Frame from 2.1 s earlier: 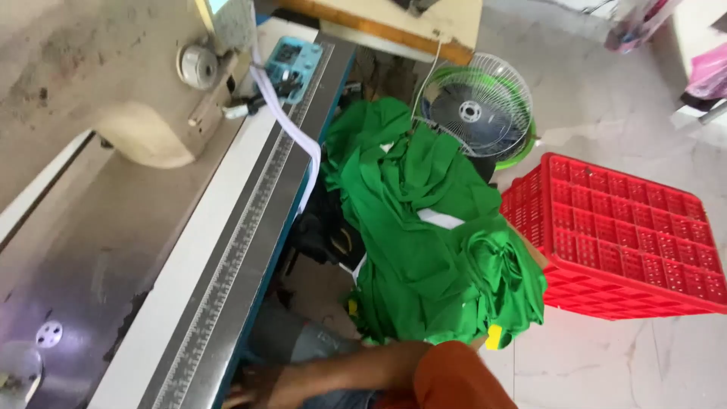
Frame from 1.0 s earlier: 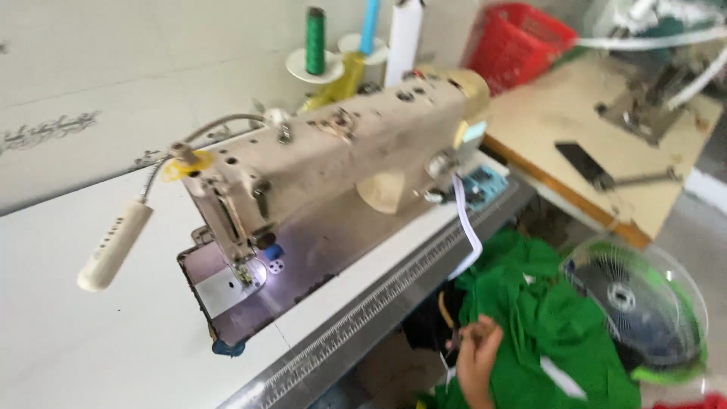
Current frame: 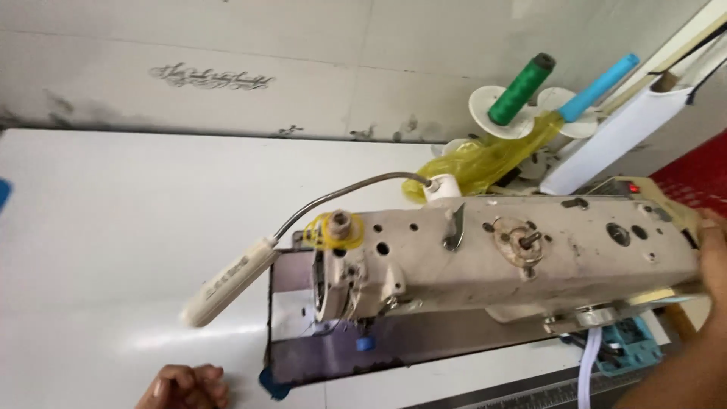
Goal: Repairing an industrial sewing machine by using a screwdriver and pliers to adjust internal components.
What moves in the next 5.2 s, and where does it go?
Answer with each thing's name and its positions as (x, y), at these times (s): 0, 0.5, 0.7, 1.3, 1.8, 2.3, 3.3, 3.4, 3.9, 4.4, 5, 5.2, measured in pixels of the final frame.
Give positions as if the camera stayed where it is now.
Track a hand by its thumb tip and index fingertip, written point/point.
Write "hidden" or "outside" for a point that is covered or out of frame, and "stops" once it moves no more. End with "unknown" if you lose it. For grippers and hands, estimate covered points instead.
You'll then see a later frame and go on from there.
brown-handled pliers: outside (229, 387) (214, 348) (185, 339) hidden hidden hidden hidden (202, 285) (205, 290) (208, 297) (210, 300)
left hand: (167, 384)/(189, 390) (179, 357)/(210, 352) (176, 332)/(192, 318) (123, 293)/(179, 306) (131, 315)/(205, 290) (186, 302)/(204, 302) (194, 294)/(209, 295) (202, 292)/(211, 297) (177, 350)/(172, 289) (192, 360)/(195, 278) (204, 323)/(211, 272) (199, 345)/(227, 298)
right hand: (709, 224)/(707, 208) outside (718, 270)/outside (157, 335)/(114, 331) (181, 292)/(179, 286) (221, 265)/(206, 270) (202, 268)/(203, 273) (209, 265)/(200, 266) (191, 251)/(210, 260) (207, 265)/(202, 279) (145, 330)/(164, 329) (170, 292)/(132, 311)

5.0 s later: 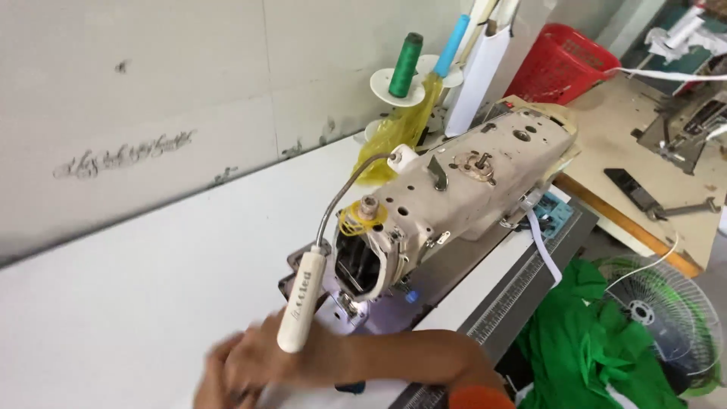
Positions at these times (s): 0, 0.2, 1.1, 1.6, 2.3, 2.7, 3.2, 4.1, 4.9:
brown-handled pliers: (306, 318) (311, 317) (295, 290) (298, 283) (291, 283) (271, 284) (273, 285) (272, 288) (266, 278)
left hand: (258, 383)/(235, 336) (276, 395)/(275, 342) (254, 320)/(257, 327) (256, 318)/(257, 324) (267, 310)/(270, 317) (279, 342)/(284, 346) (286, 348)/(296, 350) (289, 354)/(291, 374) (284, 342)/(281, 339)
right hand: (241, 396)/(257, 385) (258, 341)/(240, 372) (240, 318)/(246, 293) (263, 289)/(252, 284) (260, 286)/(245, 275) (246, 297)/(272, 284) (259, 284)/(270, 283) (256, 290)/(265, 282) (243, 280)/(269, 278)

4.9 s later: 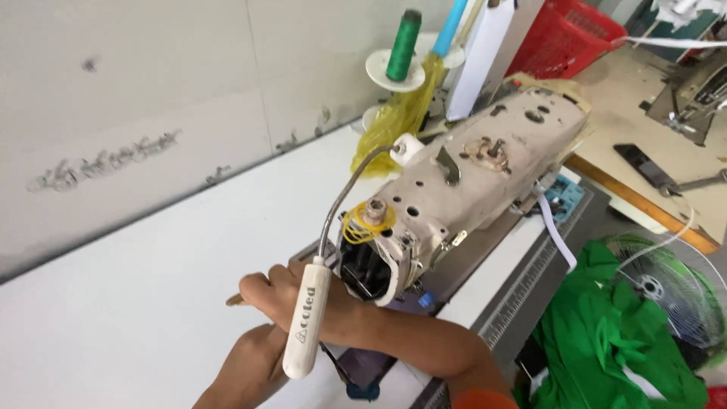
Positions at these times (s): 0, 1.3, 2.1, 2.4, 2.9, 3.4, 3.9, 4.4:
brown-handled pliers: (268, 293) (273, 296) (276, 282) (276, 275) (284, 303) (270, 274) (269, 283) (276, 267)
left hand: (292, 352)/(289, 349) (296, 334)/(294, 344) (308, 344)/(306, 338) (327, 352)/(319, 347) (291, 325)/(287, 329) (308, 339)/(296, 353) (290, 320)/(285, 335) (312, 347)/(310, 351)
right hand: (243, 297)/(271, 294) (275, 296)/(245, 279) (244, 293)/(281, 288) (243, 281)/(275, 280) (249, 312)/(286, 299) (257, 284)/(273, 278) (242, 293)/(277, 287) (244, 279)/(275, 279)

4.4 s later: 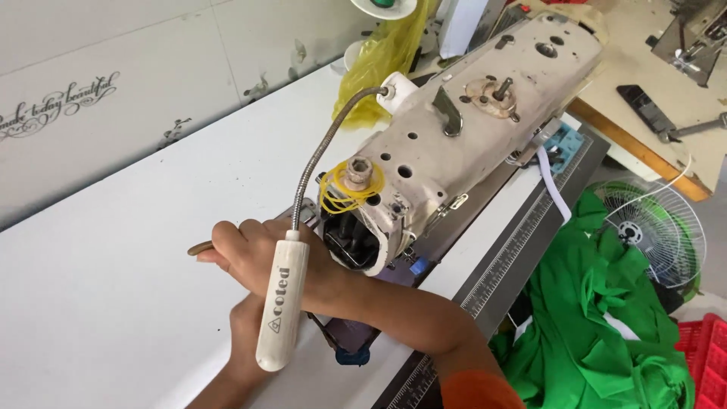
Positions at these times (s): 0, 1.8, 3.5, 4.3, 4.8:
brown-handled pliers: (232, 244) (230, 239) outside stops
yellow and blue screwdriver: hidden hidden hidden outside (140, 388)
right hand: (201, 255)/(239, 253) (213, 257)/(243, 236) outside (241, 331)/(208, 361) (187, 349)/(209, 348)

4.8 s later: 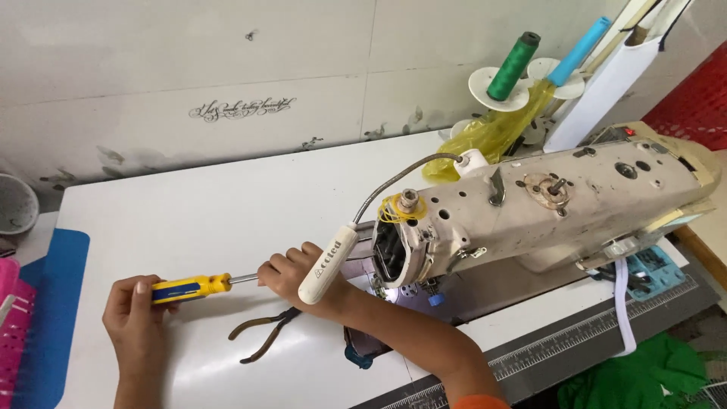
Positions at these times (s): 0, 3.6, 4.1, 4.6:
yellow and blue screwdriver: (228, 282) (224, 316) (367, 361) (463, 299)
left hand: (143, 281)/(157, 286) (154, 340)/(159, 321) (204, 327)/(205, 311) (386, 332)/(382, 301)
right hand: (263, 270)/(275, 276) (215, 314)/(202, 298) (327, 399)/(307, 391) (444, 301)/(445, 308)

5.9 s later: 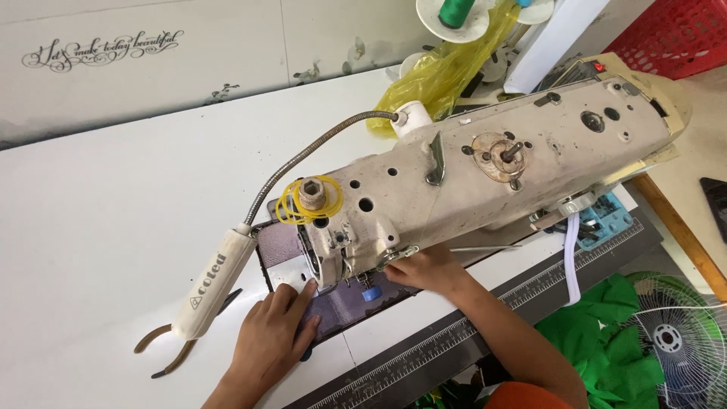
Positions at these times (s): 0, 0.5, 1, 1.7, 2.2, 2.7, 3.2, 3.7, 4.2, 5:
yellow and blue screwdriver: (432, 253) (432, 255) (412, 264) (446, 382) (450, 377) (467, 351) (465, 344) (466, 346) (453, 372) (398, 388)
left hand: (316, 319)/(313, 285) (316, 318)/(313, 284) (315, 318)/(312, 284) (334, 286)/(304, 295) (328, 287)/(305, 300) (318, 286)/(312, 290) (308, 284)/(312, 288) (313, 290)/(306, 290) (311, 283)/(292, 286) (316, 281)/(297, 283)
right hand: (393, 270)/(385, 270) (393, 266)/(388, 269) (394, 281)/(391, 280) (440, 390)/(444, 393) (443, 388)/(444, 367) (468, 357)/(466, 340) (471, 351)/(465, 334) (476, 360)/(465, 337) (452, 384)/(450, 356) outside/(402, 394)

